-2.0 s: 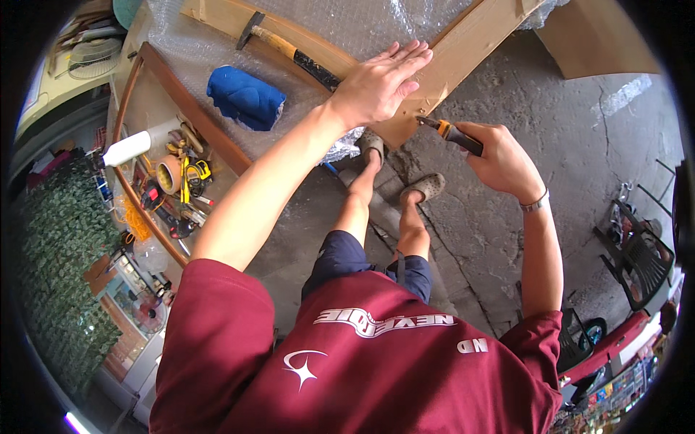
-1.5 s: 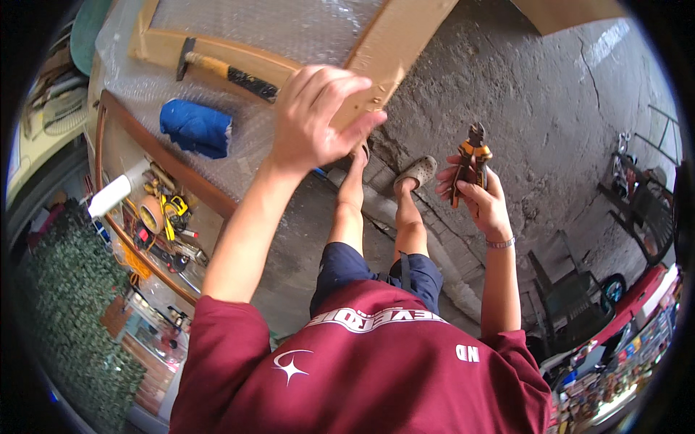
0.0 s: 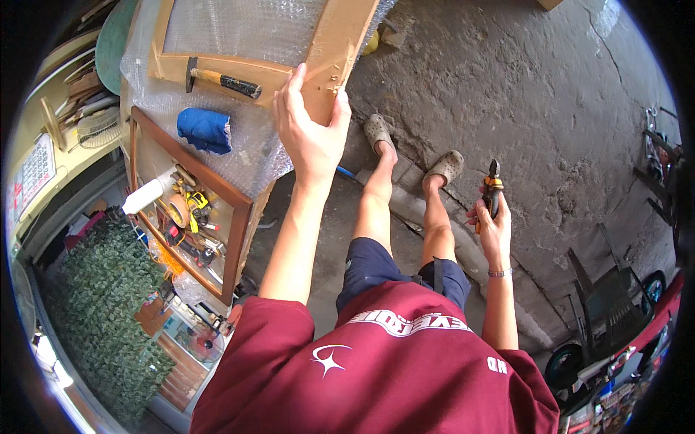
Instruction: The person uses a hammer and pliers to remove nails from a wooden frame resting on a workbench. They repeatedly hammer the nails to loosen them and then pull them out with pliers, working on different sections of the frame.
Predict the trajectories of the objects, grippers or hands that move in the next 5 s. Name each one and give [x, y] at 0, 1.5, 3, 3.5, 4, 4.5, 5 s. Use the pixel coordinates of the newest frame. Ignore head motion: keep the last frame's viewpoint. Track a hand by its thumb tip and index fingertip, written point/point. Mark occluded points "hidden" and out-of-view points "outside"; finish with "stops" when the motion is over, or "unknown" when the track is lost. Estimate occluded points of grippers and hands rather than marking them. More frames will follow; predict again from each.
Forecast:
hammer with wooden handle and black grip: [220, 79] [416, 60] [374, 144] [402, 75] [281, 13] [247, 37] [232, 19]
orange and black cutting pliers: [492, 192] outside stops
left hand: [343, 94]/[303, 66] [270, 54]/[267, 50] [282, 40]/[276, 45] [286, 39]/[282, 44] [251, 58]/[250, 53] [268, 65]/[261, 61] [247, 84]/[244, 80]
right hand: [480, 199]/[481, 187] [399, 93]/[391, 102] [357, 159]/[347, 173] [347, 90]/[379, 104] [294, 33]/[293, 12] [280, 20]/outside [241, 40]/[248, 13]

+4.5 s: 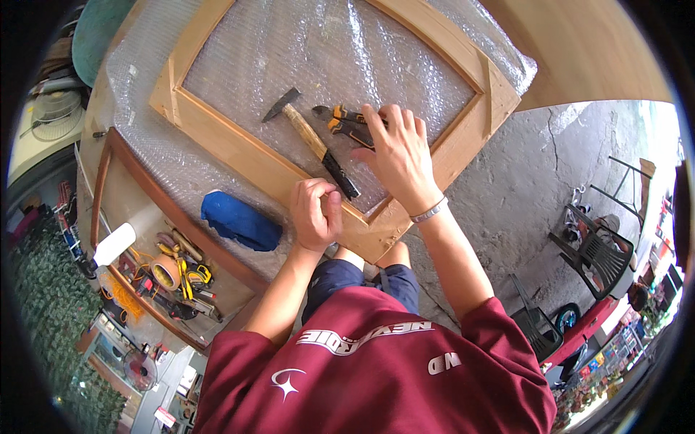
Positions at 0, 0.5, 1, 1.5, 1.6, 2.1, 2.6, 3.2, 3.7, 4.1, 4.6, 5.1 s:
hammer with wooden handle and black grip: [316, 145] [312, 119] [431, 219] [416, 208] [425, 207] [430, 212] [436, 213] [412, 122] [377, 85] stops
orange and black cutting pliers: [350, 123] [350, 123] [350, 123] [350, 123] [350, 123] [350, 123] [350, 123] [350, 123] [413, 175] [449, 210] [406, 195] [403, 197]
left hand: [336, 192]/[330, 185] [309, 201]/[299, 188] [422, 198]/[414, 151] [413, 196]/[396, 147] [412, 195]/[396, 147] [413, 196]/[395, 148] [413, 195]/[396, 147] [401, 204]/[385, 167] [403, 215]/[391, 174] [407, 197]/[393, 154] [418, 192]/[410, 140] [419, 192]/[410, 141]
right hand: [359, 150]/[369, 109] [326, 164]/[336, 129] [432, 232]/[414, 242] [416, 217]/[403, 232] [423, 213]/[411, 224] [423, 219]/[412, 228] [429, 218]/[418, 227] [396, 154]/[406, 123] [336, 124]/[343, 112] [455, 220]/[446, 225] [414, 205]/[402, 214] [406, 205]/[408, 219]

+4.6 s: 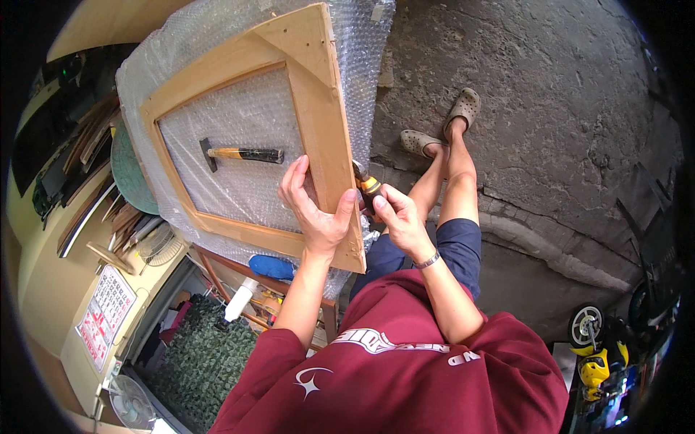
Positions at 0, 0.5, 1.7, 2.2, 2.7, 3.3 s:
hammer with wooden handle and black grip: [241, 154] [241, 154] [241, 154] [232, 142] [417, 192] [404, 202]
orange and black cutting pliers: [370, 189] [373, 189] [248, 186] stops
left hand: [356, 191]/[301, 159] [358, 190]/[303, 160] [365, 185]/[308, 152] [366, 184]/[316, 152] [302, 116]/[281, 90] [300, 107]/[291, 72]
right hand: [373, 199]/[372, 212] [365, 204]/[382, 214] [264, 208]/[265, 199] [231, 148]/[231, 138] [424, 204]/[407, 214] [403, 214]/[389, 219]

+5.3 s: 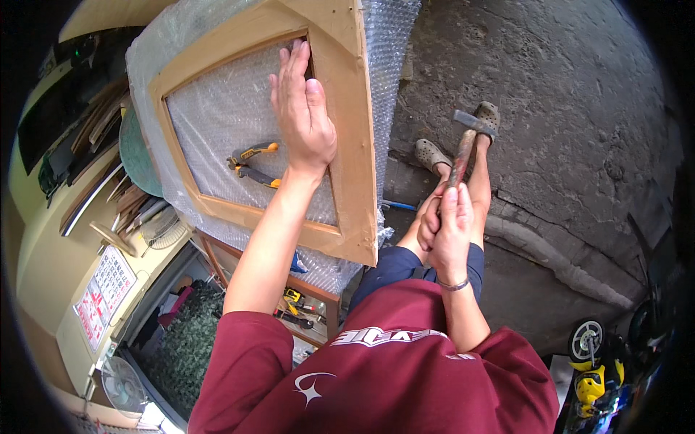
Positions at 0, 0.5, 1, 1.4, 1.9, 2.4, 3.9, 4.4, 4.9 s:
hammer with wooden handle and black grip: [456, 176] [435, 183] [411, 191] [435, 183] [469, 172] [367, 118] [424, 82] [446, 78] [409, 76]
right hand: [452, 187]/[438, 193] [429, 199]/[416, 205] [420, 201]/[409, 207] [420, 201]/[409, 208] [467, 191]/[451, 191] [396, 154]/[389, 120] [451, 96]/[428, 117] [457, 96]/[432, 113] [405, 113]/[402, 103]

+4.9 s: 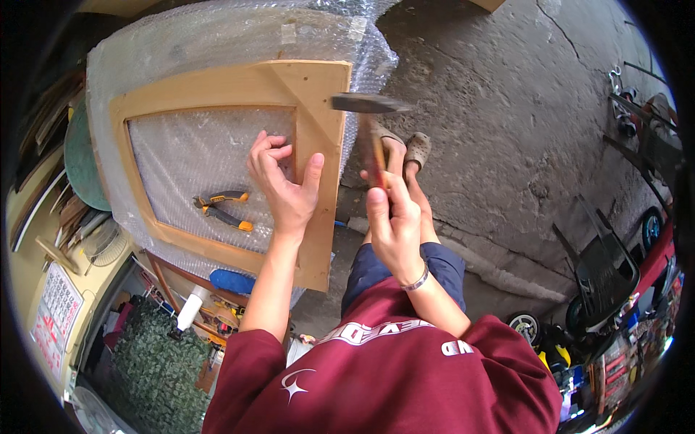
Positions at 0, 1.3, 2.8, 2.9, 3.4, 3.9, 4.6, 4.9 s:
hammer with wooden handle and black grip: [376, 163] [245, 173] stops
orange and black cutting pliers: [221, 207] [220, 206] [353, 162] [351, 160] [347, 158] [347, 158] [346, 159] [354, 161]
left hand: [321, 155]/[291, 150] [236, 198]/[217, 203] [311, 32]/[307, 45] [311, 32]/[307, 45] [310, 33]/[307, 44] [308, 33]/[307, 45] stops
right hand: [367, 188]/[364, 177] [278, 221]/[281, 211] [348, 176]/[359, 193] [345, 177]/[359, 193] [336, 179]/[357, 191] stops

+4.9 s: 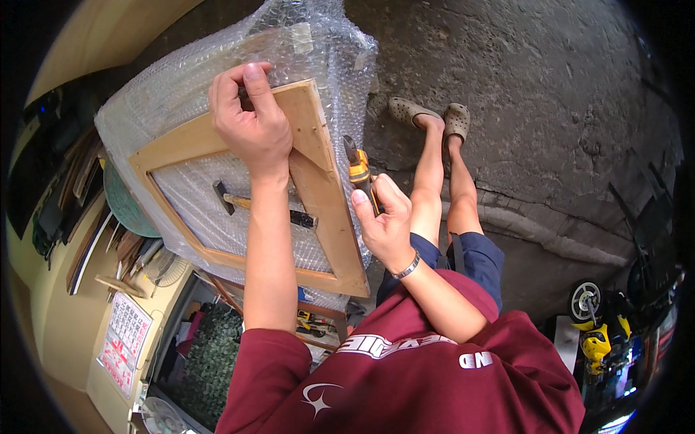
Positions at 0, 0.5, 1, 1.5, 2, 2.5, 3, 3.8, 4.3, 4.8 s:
orange and black cutting pliers: [361, 174] [353, 174] [360, 171] [361, 149] [358, 151] [357, 158] [363, 160] [373, 159] [261, 268] [450, 167]
left hand: [253, 65]/[262, 70] [255, 64]/[264, 69] [252, 66]/[263, 71] [250, 67]/[264, 73] [250, 66]/[260, 71] [253, 64]/[265, 72] [252, 65]/[263, 71] [258, 64]/[268, 74] [220, 90]/[265, 73] [293, 108]/[274, 103]
right hand: [350, 193]/[374, 203] [349, 194]/[375, 203] [355, 190]/[375, 199] [357, 174]/[383, 175] [355, 171]/[379, 171] [351, 178]/[381, 186] [371, 167]/[368, 190] [381, 150]/[377, 180] [298, 271]/[329, 283] [473, 165]/[457, 205]

